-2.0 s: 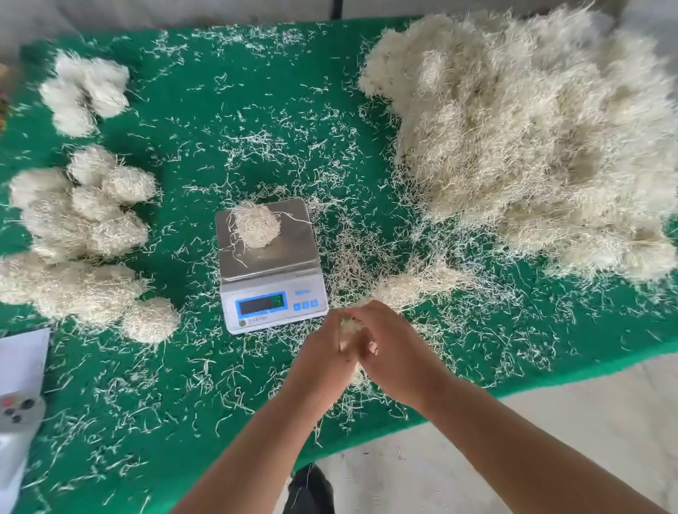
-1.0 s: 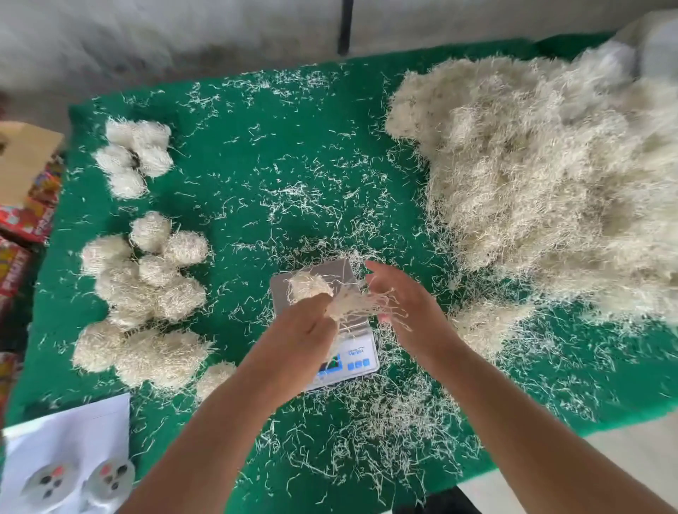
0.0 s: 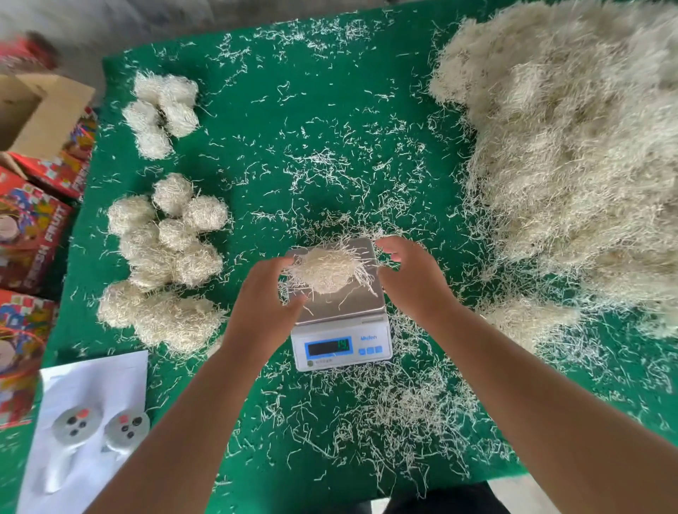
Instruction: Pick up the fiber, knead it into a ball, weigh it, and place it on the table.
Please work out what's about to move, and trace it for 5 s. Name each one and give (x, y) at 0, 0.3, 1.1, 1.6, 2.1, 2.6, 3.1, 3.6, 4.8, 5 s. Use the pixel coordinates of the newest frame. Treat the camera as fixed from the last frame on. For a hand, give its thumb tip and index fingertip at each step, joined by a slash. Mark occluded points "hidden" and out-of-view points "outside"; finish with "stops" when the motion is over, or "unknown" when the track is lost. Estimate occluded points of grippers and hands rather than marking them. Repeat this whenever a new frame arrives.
ball of pale fiber: (327, 271) (327, 271) (335, 272) (351, 301) (326, 255) (364, 287) (292, 315) (404, 314) outside hidden
left hand: (304, 293)/(291, 257) (261, 319)/(264, 271) (358, 273)/(346, 228) (349, 317)/(345, 297) (346, 257)/(349, 254) (310, 351)/(330, 326) (240, 432)/(234, 417) (319, 331)/(324, 329) unknown
right hand: (387, 268)/(379, 236) (405, 273)/(394, 248) (441, 330)/(432, 303) (473, 386)/(473, 349) (325, 241)/(277, 236) (378, 233)/(370, 276) (277, 328)/(288, 315) (400, 287)/(394, 292) unknown

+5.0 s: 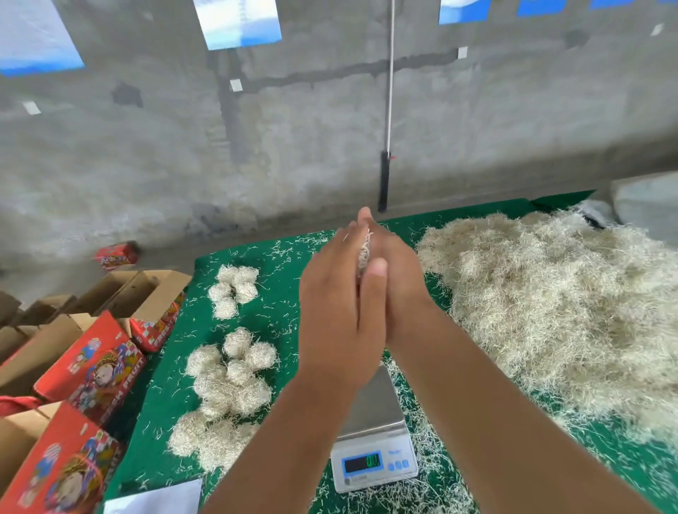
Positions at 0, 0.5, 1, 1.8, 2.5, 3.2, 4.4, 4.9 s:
ball of pale fiber: (363, 258) (350, 276) (385, 294) (352, 285) (397, 290) (395, 271) (365, 304) (337, 371)
left hand: (366, 255)/(365, 223) (366, 237)/(352, 272) (366, 268)/(386, 231) (333, 258)/(343, 285) (389, 263)/(400, 265) (386, 265)/(395, 272) (372, 304)/(367, 287) (344, 364)/(343, 365)
right hand: (354, 213)/(339, 244) (393, 231)/(321, 256) (396, 242)/(343, 253) (367, 255)/(322, 270) (398, 238)/(389, 271) (407, 243)/(354, 260) (380, 274)/(343, 298) (374, 345)/(351, 368)

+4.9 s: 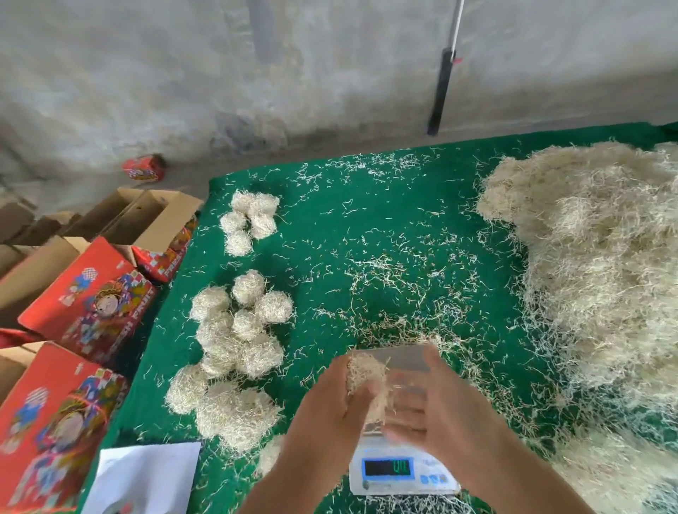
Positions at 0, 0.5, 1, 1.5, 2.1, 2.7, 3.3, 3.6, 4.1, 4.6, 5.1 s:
ball of pale fiber: (367, 384) (304, 274) (273, 241) (269, 243) stops
clump of pale fiber: (609, 469) (609, 469) (609, 469) (609, 469) (609, 469) (609, 469) (609, 469) (595, 463) (605, 489) (646, 473) outside
left hand: (380, 379)/(377, 373) (317, 269)/(298, 265) (280, 245)/(263, 229) unknown

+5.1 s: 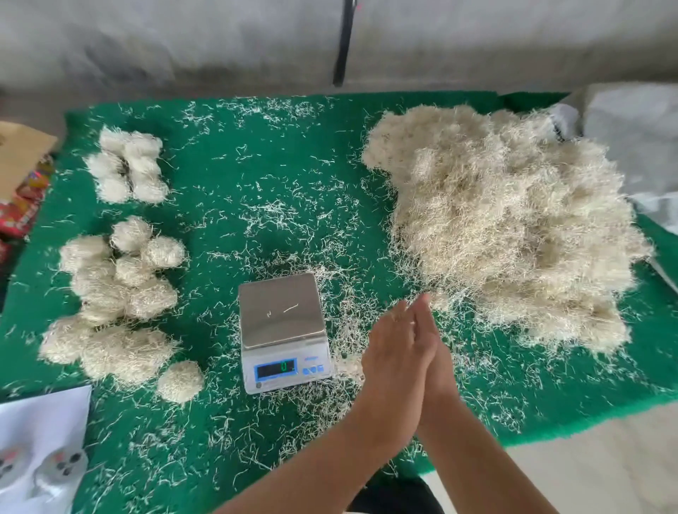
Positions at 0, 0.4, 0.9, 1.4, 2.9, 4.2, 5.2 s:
clump of pale fiber: (401, 345) (389, 369) (378, 378) (335, 359) (297, 294) stops
left hand: (427, 313)/(427, 305) (376, 314)/(423, 333) (368, 340)/(381, 342) (339, 377)/(333, 336) (239, 374)/(244, 359) (440, 320)/(438, 327) (443, 335)/(431, 352)
right hand: (405, 314)/(392, 317) (399, 322)/(393, 296) (376, 346)/(342, 355) (339, 331)/(321, 353) (383, 388)/(374, 388) (437, 337)/(430, 329) (449, 296)/(427, 306)

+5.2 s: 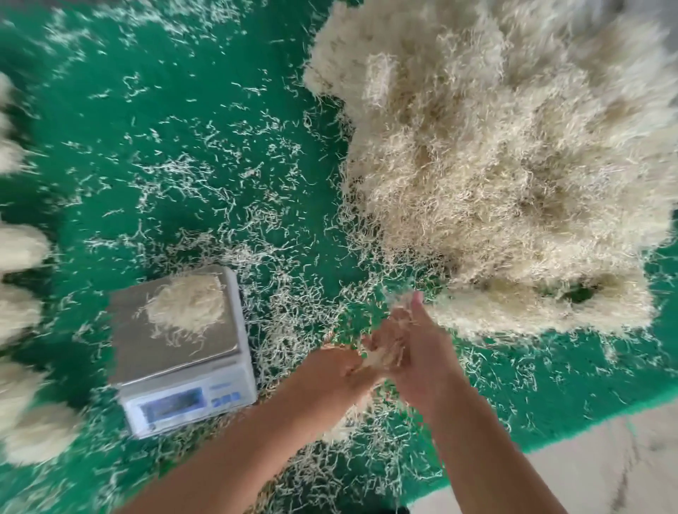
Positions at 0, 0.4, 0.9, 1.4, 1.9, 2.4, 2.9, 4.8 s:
clump of pale fiber: (189, 303) (189, 303) (189, 303) (189, 303) (185, 302) (181, 301) (173, 310) outside
small tuft of pale fiber: (366, 384) outside (246, 462) (152, 395) (60, 330) (124, 336) (125, 341) hidden
left hand: (387, 368)/(375, 384) (214, 456)/(209, 484) (237, 437)/(248, 407) (225, 433)/(236, 405) (72, 351)/(89, 338) (104, 342)/(97, 328) (14, 412)/(31, 388) (58, 489)/outside
right hand: (406, 294)/(375, 307) (391, 355)/(431, 354) (246, 408)/(198, 411) (313, 324)/(296, 320) (63, 346)/(76, 259) (190, 310)/(195, 263) (232, 329)/(239, 293) (197, 455)/(159, 469)

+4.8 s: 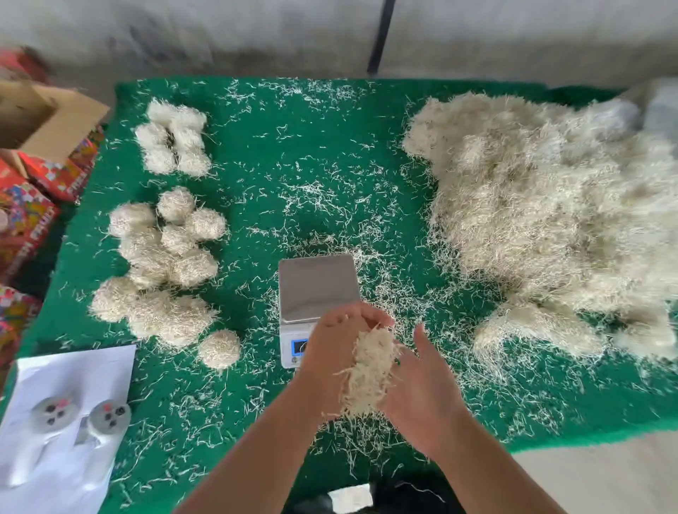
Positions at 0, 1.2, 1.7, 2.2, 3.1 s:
clump of pale fiber: (370, 368) (440, 303) (394, 299) (367, 297) (324, 283)
left hand: (358, 316)/(388, 324) (449, 251)/(438, 294) (430, 265)/(422, 238) (356, 308)/(361, 273) (261, 317)/(258, 305)

